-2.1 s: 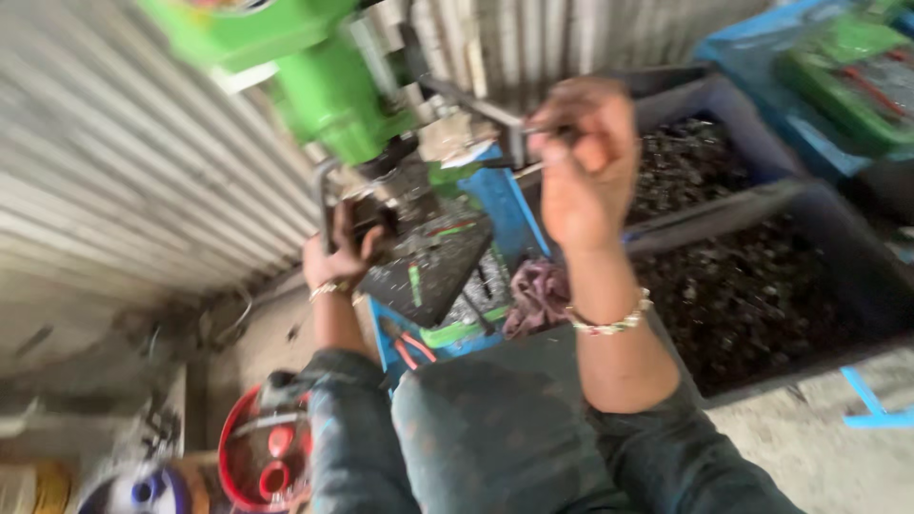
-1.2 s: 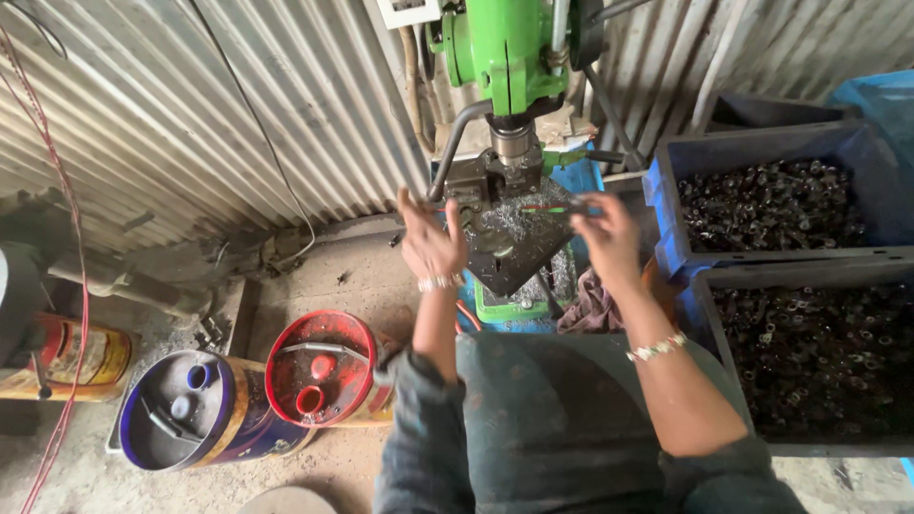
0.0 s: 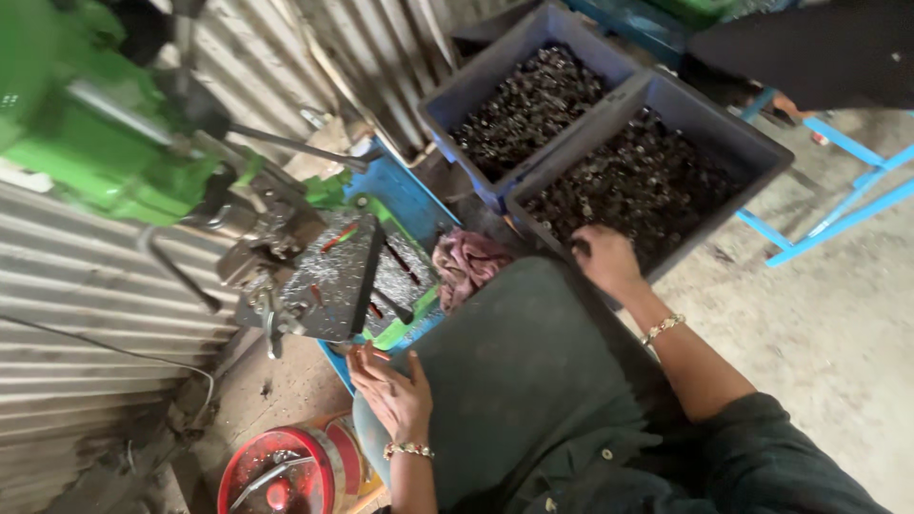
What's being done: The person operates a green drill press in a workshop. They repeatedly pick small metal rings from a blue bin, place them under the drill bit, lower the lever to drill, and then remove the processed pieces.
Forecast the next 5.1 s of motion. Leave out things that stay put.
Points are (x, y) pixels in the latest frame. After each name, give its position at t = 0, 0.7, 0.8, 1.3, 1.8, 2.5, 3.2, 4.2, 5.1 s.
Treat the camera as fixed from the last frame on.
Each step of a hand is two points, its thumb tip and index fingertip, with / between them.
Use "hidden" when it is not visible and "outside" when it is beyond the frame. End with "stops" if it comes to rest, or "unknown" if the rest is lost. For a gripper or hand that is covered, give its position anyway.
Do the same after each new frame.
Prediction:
left hand: (410, 352)/(365, 342) (421, 349)/(378, 335) (420, 348)/(378, 334) (421, 349)/(383, 332) (423, 347)/(382, 330) (422, 345)/(382, 330) (422, 343)/(385, 329) (424, 341)/(393, 332) (399, 303)/(382, 289)
right hand: (573, 248)/(575, 235) (617, 246)/(635, 186) (618, 238)/(636, 186) (613, 238)/(634, 187) (616, 238)/(636, 190) (613, 236)/(642, 187) (606, 238)/(642, 183) (613, 228)/(636, 190) (639, 164)/(630, 164)

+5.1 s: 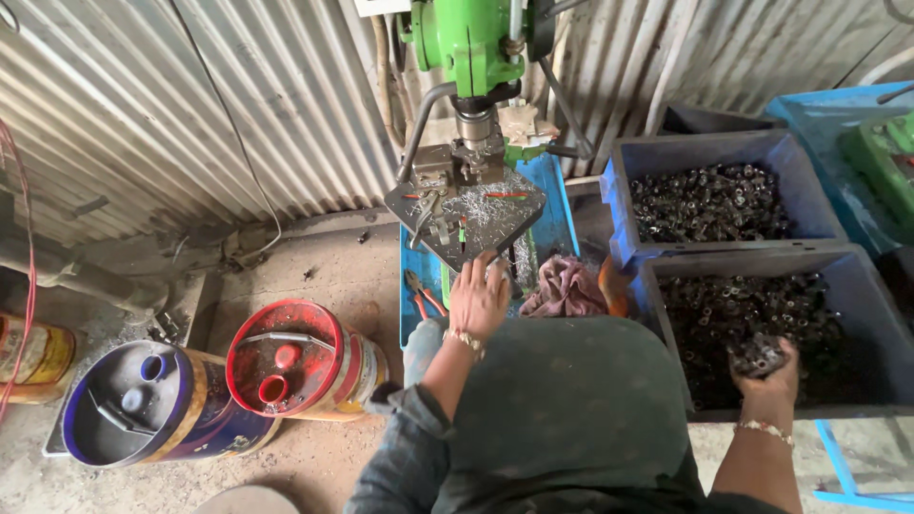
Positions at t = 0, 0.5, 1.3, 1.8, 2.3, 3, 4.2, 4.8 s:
handful of small metal rings: (757, 356) (747, 312) (452, 189) (453, 199) (464, 200) stops
left hand: (507, 283)/(502, 263) (519, 246)/(485, 205) (494, 230)/(445, 196) (494, 229)/(441, 195) (500, 230)/(448, 191) (497, 223)/(440, 199) (483, 264)/(421, 243) (467, 264)/(406, 252)
right hand: (789, 315)/(778, 310) (800, 280)/(766, 278) (459, 190)/(495, 169) (501, 160)/(502, 158) (496, 197)/(502, 179) (519, 183)/(523, 169) (524, 293)/(530, 278) (522, 266)/(517, 237)

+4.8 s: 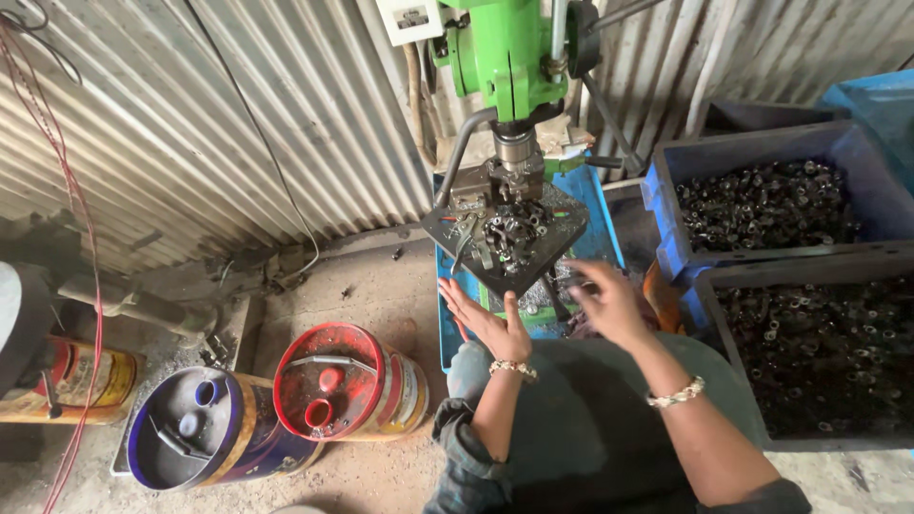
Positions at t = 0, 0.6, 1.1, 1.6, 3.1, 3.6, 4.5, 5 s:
drill press feed lever with black knob: outside outside outside outside outside (677, 5) (639, 58) (639, 63)
metal toggle clamp handle: (463, 240) (463, 240) (463, 240) (463, 240) (450, 213) (455, 209) stops
small dark metal ring piece: hidden hidden (520, 237) (532, 206) (522, 197) stops
left hand: (513, 289)/(450, 279) (554, 303)/(523, 267) (548, 298)/(515, 259) (552, 301)/(525, 266) (468, 179)/(432, 160) (477, 180)/(454, 160) (476, 175)/(454, 153) (476, 174)/(454, 152)
right hand: (572, 288)/(565, 259) (544, 248)/(528, 228) (539, 250)/(523, 234) (522, 210)/(529, 195) (657, 172)/(670, 178) outside (759, 43)/(724, 101) (753, 55)/(720, 110)

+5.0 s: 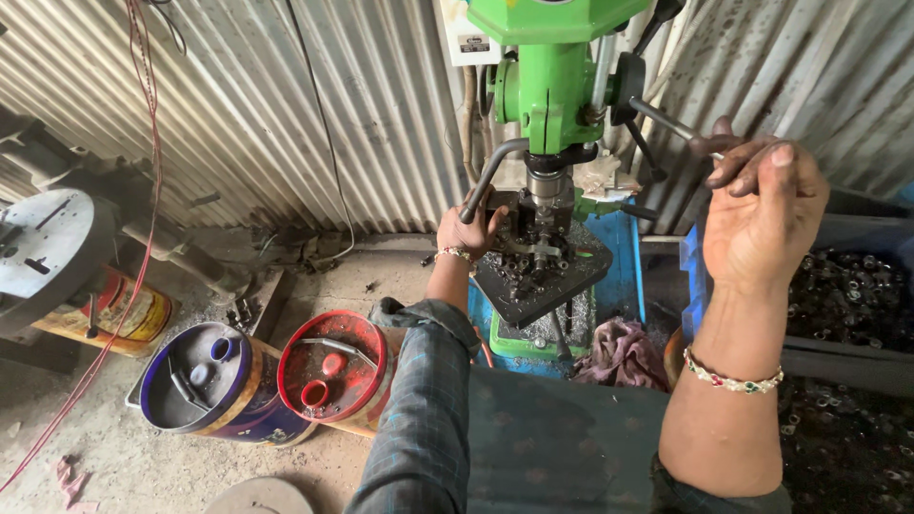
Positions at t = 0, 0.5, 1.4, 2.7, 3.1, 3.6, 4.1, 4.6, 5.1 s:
drill press feed lever with black knob: (685, 131) (690, 132) (693, 138) (747, 51) stops
metal toggle clamp handle: (478, 230) (478, 228) (479, 224) (470, 255) stops
small dark metal ring piece: hidden hidden hidden hidden hidden hidden (573, 242) (556, 248) (557, 236)
left hand: (509, 206)/(492, 180) (511, 206)/(489, 182) (512, 200)/(490, 176) (485, 214)/(441, 203) (486, 212)/(440, 202) (486, 211)/(442, 203) stops
right hand: (788, 150)/(748, 196) (788, 161)/(748, 206) (780, 169)/(747, 213) (691, 259)/(705, 247) (546, 263)/(533, 248) (540, 261)/(533, 254) (578, 242)/(575, 237) (538, 256)/(541, 233) (539, 234)/(549, 222)

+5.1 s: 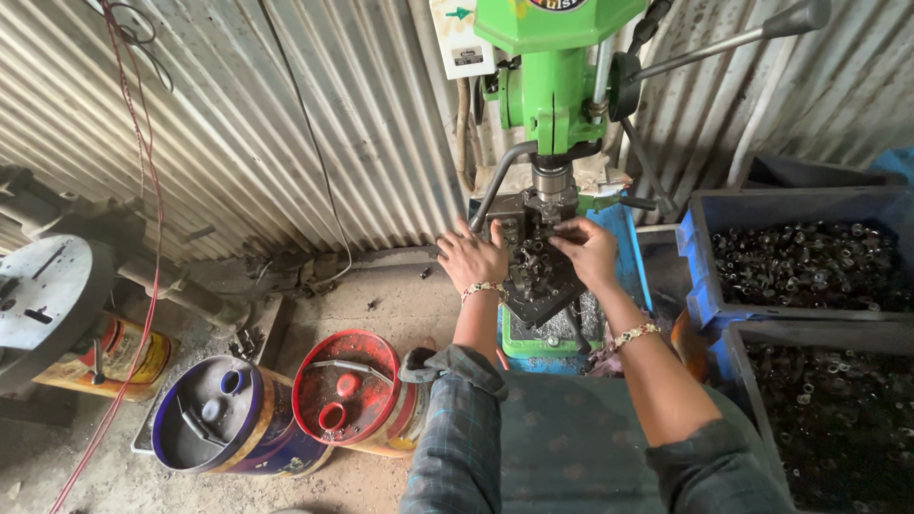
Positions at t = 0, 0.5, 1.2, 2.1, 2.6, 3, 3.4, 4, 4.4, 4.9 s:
drill press feed lever with black knob: (730, 46) (730, 46) (704, 89) (685, 120) (682, 126) (684, 129) (686, 130) (689, 130) (680, 143) (730, 39)
metal toggle clamp handle: (481, 257) (478, 236) (487, 233) (483, 233) (484, 233) (484, 232) (485, 231) (488, 229) (488, 223) (487, 263)
small dark metal ring piece: (563, 234) (553, 233) (553, 233) (553, 233) (553, 233) (553, 233) (553, 233) (553, 233) (553, 233) (619, 250)
left hand: (495, 219)/(453, 214) (507, 216)/(474, 180) (511, 218)/(495, 186) (509, 218)/(494, 190) (510, 219)/(494, 191) (511, 218)/(495, 189) (513, 216)/(495, 185) (516, 212)/(498, 180) (515, 210)/(499, 181) (500, 232)/(460, 233)
right hand: (546, 234)/(553, 221) (619, 224)/(629, 214) (832, 47)/(789, 85) (793, 124)/(748, 162) (789, 140)/(744, 172) (785, 145)/(745, 175) (785, 151)/(746, 178) (788, 156)/(749, 183) (766, 173)/(736, 204) (614, 243)/(616, 228)

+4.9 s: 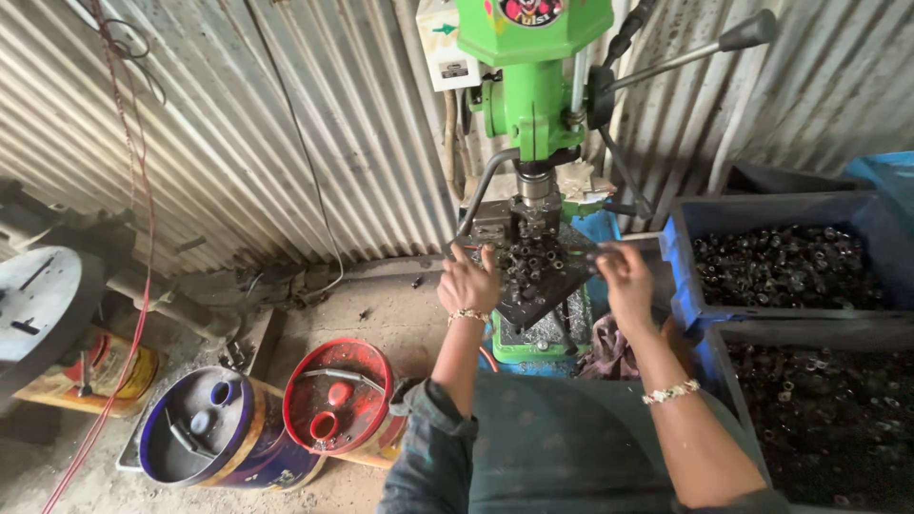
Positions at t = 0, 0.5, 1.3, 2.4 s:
small dark metal ring piece: hidden hidden (584, 257) (554, 244)
right hand: (595, 250)/(598, 236) (542, 235)/(550, 220) (581, 259)/(586, 256) (536, 248)/(545, 231)

